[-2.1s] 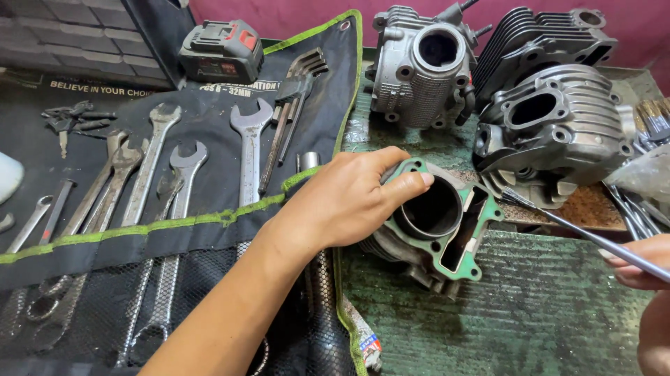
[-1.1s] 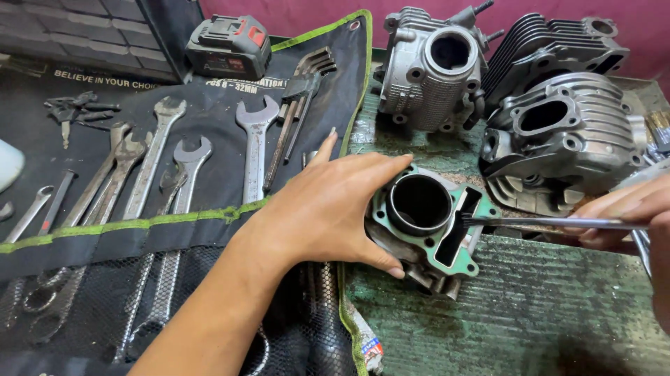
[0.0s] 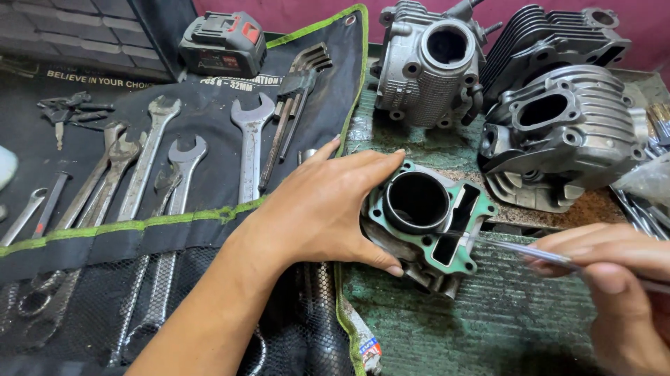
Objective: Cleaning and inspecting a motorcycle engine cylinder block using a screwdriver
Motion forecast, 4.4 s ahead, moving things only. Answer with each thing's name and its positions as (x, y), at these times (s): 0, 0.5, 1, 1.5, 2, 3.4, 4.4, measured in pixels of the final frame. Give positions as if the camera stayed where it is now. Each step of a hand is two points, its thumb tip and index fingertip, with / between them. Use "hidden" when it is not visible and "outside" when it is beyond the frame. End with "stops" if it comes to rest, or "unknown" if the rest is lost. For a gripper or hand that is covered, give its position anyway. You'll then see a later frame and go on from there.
thin silver-handled brush: (555, 259) (540, 255) (564, 235) (569, 202) (547, 222) (549, 251) (572, 225)
right hand: (614, 273)/(578, 257) (627, 306)/(586, 273) (604, 266)/(573, 250) (600, 226)/(575, 218) (567, 227)/(555, 214) (559, 268)/(538, 244) (613, 248)/(583, 231)

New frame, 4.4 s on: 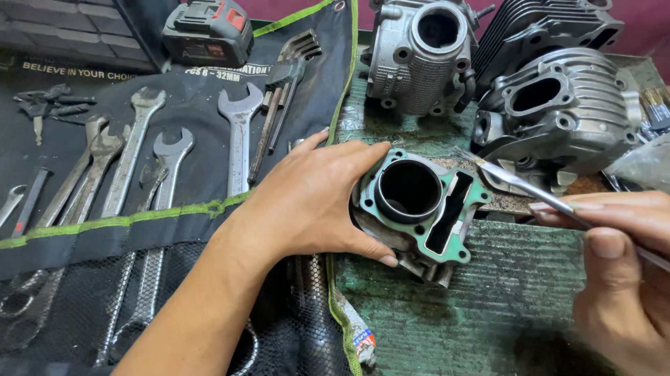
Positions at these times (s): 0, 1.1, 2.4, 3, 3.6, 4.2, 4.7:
thin silver-handled brush: (565, 209) (527, 245) (560, 248) (559, 256) (572, 240) (568, 242) (587, 223)
right hand: (607, 231)/(577, 215) (545, 265)/(526, 240) (589, 266)/(553, 246) (607, 257)/(564, 245) (593, 242)/(565, 232) (617, 245)/(572, 240) (621, 231)/(587, 224)

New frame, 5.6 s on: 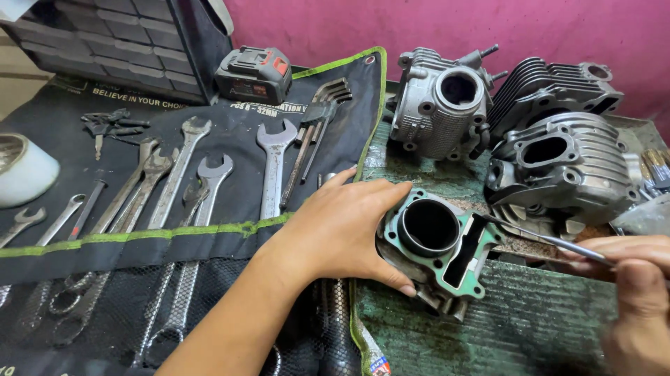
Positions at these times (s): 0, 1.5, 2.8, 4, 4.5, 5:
thin silver-handled brush: (581, 251) (559, 294) (562, 317) (564, 308) (554, 318) (550, 302)
right hand: (643, 263)/(603, 263) (623, 291)/(589, 294) (617, 340)/(574, 323) (624, 320)/(577, 312) (613, 338)/(570, 321) (561, 314)/(535, 293)

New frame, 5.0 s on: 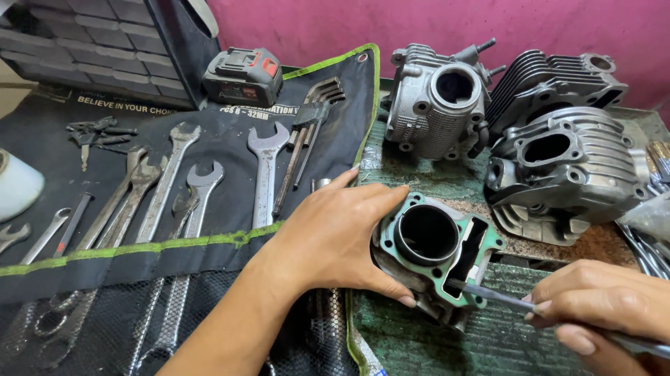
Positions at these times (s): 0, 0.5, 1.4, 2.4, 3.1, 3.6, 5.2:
thin silver-handled brush: (555, 315) (554, 316) (564, 329) (557, 332) (559, 324) (581, 295) (577, 325)
right hand: (566, 328)/(538, 305) (614, 353)/(569, 324) (625, 359)/(583, 327) outside/(569, 341) (608, 358)/(573, 324) (649, 317)/(598, 299) (627, 357)/(573, 333)

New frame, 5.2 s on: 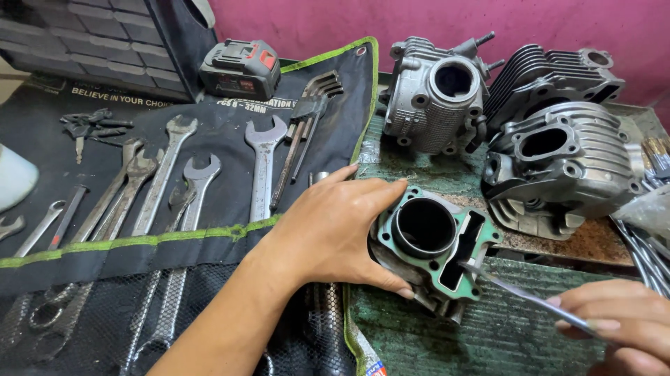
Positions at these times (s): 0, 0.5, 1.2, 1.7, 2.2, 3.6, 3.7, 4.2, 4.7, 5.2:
engine cylinder block with green gasket: (431, 250) (431, 249) (432, 247) (431, 249) (431, 249) (439, 225) (438, 221) (435, 199) (431, 194) (430, 194)
thin silver-handled brush: (571, 317) (563, 328) (565, 330) (568, 336) (513, 348) (596, 311) (592, 313) (574, 280) (567, 275) (580, 257)
left hand: (404, 302)/(405, 183) (405, 300)/(406, 182) (406, 302)/(407, 183) (406, 301)/(406, 182) (406, 302)/(412, 170) (443, 265)/(383, 200) (448, 256)/(377, 196) (449, 213)/(405, 134) (432, 257)/(398, 133) (432, 259)/(399, 135)
right hand: (618, 348)/(566, 325) (620, 354)/(564, 341) outside/(578, 341) (599, 351)/(567, 345) outside/(543, 371) (641, 354)/(627, 340) (634, 363)/(622, 343) (597, 300)/(569, 275) (603, 299)/(568, 272) (628, 302)/(600, 268)

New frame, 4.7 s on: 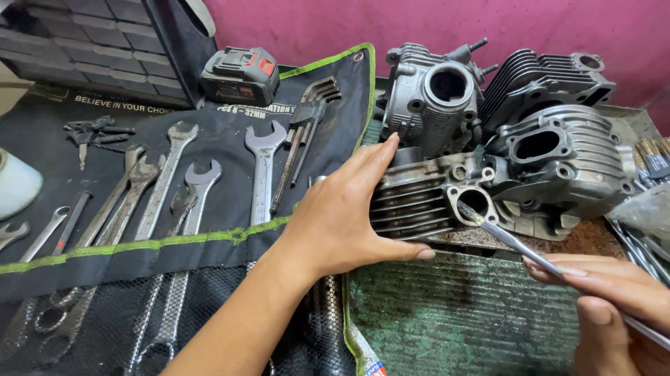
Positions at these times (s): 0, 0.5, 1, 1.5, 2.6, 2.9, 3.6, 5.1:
thin silver-handled brush: (560, 273) (573, 255) (570, 234) (563, 248) (563, 244) (560, 238) (566, 249) (560, 245)
right hand: (594, 295)/(561, 270) (618, 298)/(592, 266) (600, 245)/(570, 230) (612, 261)/(573, 247) (608, 260)/(576, 249) (614, 264)/(576, 243) (629, 274)/(581, 260) (612, 276)/(580, 251)

